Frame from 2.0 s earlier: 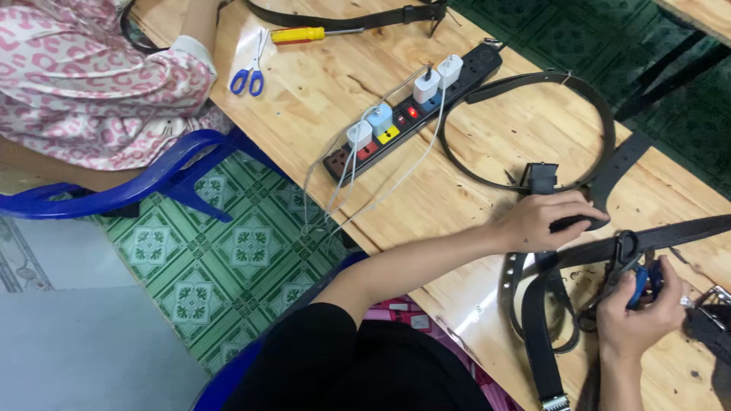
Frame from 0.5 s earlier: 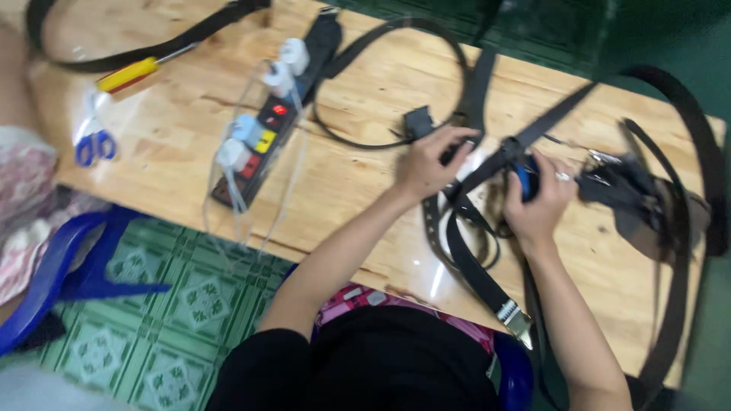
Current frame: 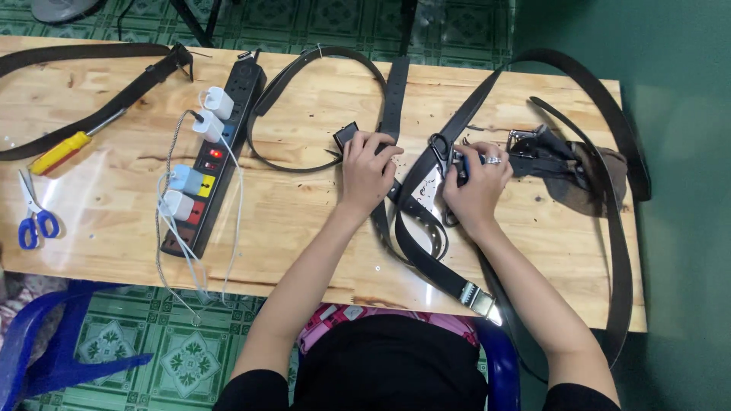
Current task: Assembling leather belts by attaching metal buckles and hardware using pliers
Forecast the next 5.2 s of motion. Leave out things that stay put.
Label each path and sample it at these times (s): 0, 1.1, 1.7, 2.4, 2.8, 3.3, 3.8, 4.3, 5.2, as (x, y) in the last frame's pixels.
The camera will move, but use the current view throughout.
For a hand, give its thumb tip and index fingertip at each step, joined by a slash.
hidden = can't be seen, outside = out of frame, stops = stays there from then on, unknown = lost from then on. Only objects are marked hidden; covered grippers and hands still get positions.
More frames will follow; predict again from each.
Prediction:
blue-handled cutting pliers: (460, 167) (472, 168) (477, 165) (477, 165) (477, 165) (477, 165) (477, 165) (477, 165) (472, 162)
black perforated belt with dark buckle: (387, 143) (381, 164) stops
left hand: (387, 158)/(399, 153) (369, 206)/(376, 192) (292, 276)/(302, 269) (283, 270)/(296, 265) (292, 265)/(301, 259) (295, 250)/(305, 242) (351, 207)/(338, 162) (371, 215)/(367, 203) (370, 156)/(372, 159)
right hand: (452, 171)/(456, 151) (489, 204)/(466, 187) (540, 284)/(544, 255) (553, 319)/(545, 310) (571, 284)/(549, 291) (488, 217)/(480, 216) (443, 219)/(464, 186) (439, 222)/(454, 202) (459, 184)/(479, 172)

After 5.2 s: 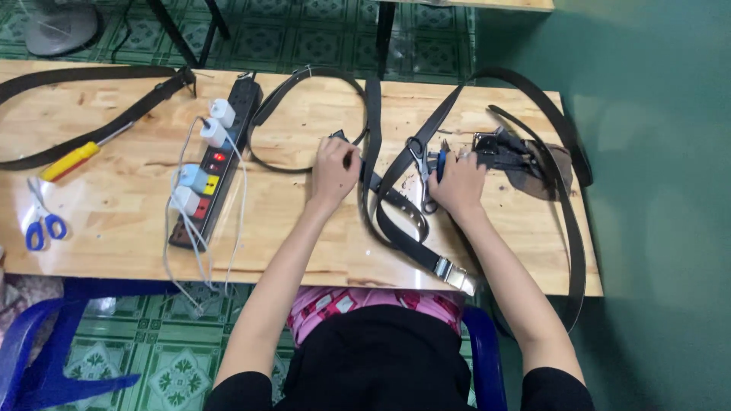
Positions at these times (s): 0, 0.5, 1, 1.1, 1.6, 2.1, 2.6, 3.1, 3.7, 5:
blue-handled cutting pliers: (443, 160) (446, 153) (424, 154) (422, 158) (413, 170) stops
black perforated belt with dark buckle: (369, 166) (371, 166) (374, 167) (377, 168) (392, 175) (395, 173) (390, 174) (387, 169) (389, 167) (399, 169)
left hand: (356, 151)/(359, 154) (372, 143)/(363, 121) (384, 150)/(381, 125) (381, 149)/(381, 130) (386, 151)/(384, 134) (385, 147)/(379, 134) (382, 147)/(376, 131) (379, 140)/(379, 134) (387, 142)/(387, 138) (392, 155)/(387, 141)
right hand: (433, 175)/(448, 164) (443, 165)/(451, 158) (423, 160)/(430, 129) (424, 161)/(426, 131) (404, 161)/(408, 139) (405, 154)/(415, 131) stops

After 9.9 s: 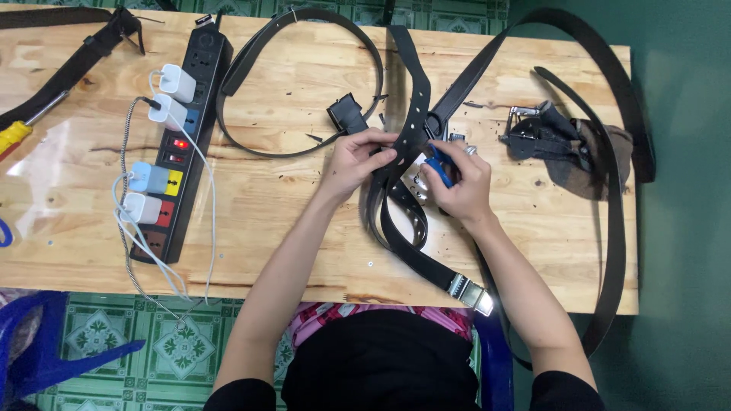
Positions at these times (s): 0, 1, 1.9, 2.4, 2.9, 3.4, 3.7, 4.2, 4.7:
blue-handled cutting pliers: (437, 167) (426, 171) stops
left hand: (398, 154)/(398, 134) (395, 146)/(388, 126) (394, 145)/(388, 129) (391, 142)/(385, 127) (392, 145)/(386, 129) (390, 144)/(383, 127) (383, 138)/(376, 126) (393, 147)/(384, 129) (388, 142)/(380, 126)
right hand: (423, 164)/(429, 144) (411, 166)/(424, 142) (411, 166)/(422, 144) (414, 169)/(425, 143) (409, 170)/(419, 144) (411, 173)/(419, 151) (413, 172)/(423, 144) (412, 168)/(420, 145) (419, 169)/(425, 148)

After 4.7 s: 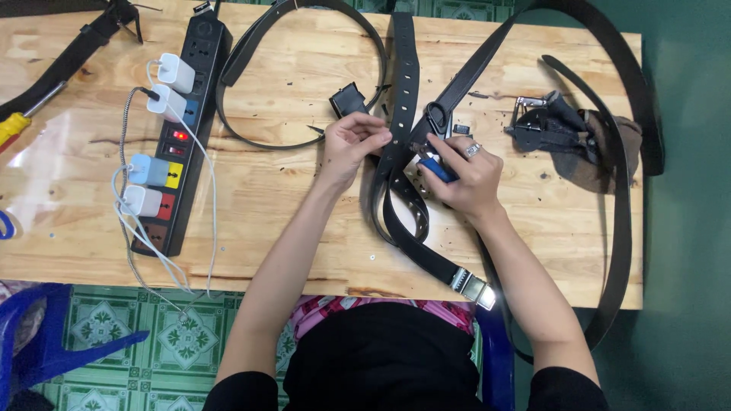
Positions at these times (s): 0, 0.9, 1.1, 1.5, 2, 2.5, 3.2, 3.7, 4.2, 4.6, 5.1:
blue-handled cutting pliers: (433, 166) (421, 171) (421, 169) (436, 162) (432, 162) (435, 162) (448, 157) (447, 165) stops
left hand: (391, 134)/(383, 118) (384, 127)/(377, 115) (388, 128)/(387, 120) (398, 152)/(396, 110) (398, 142)/(398, 115) (392, 139)/(391, 121) (402, 148)/(407, 138) (408, 152)/(410, 144) (404, 150)/(412, 140) (406, 152)/(413, 138) (408, 152)/(416, 135)
right hand: (422, 162)/(429, 141) (410, 167)/(418, 147) (408, 169)/(416, 147) (421, 158)/(430, 132) (418, 159)/(428, 134) (421, 157)/(435, 129) (432, 163)/(436, 130) (432, 168)/(432, 139) (434, 168)/(437, 136) (427, 165)/(433, 137) (433, 171)/(434, 144)

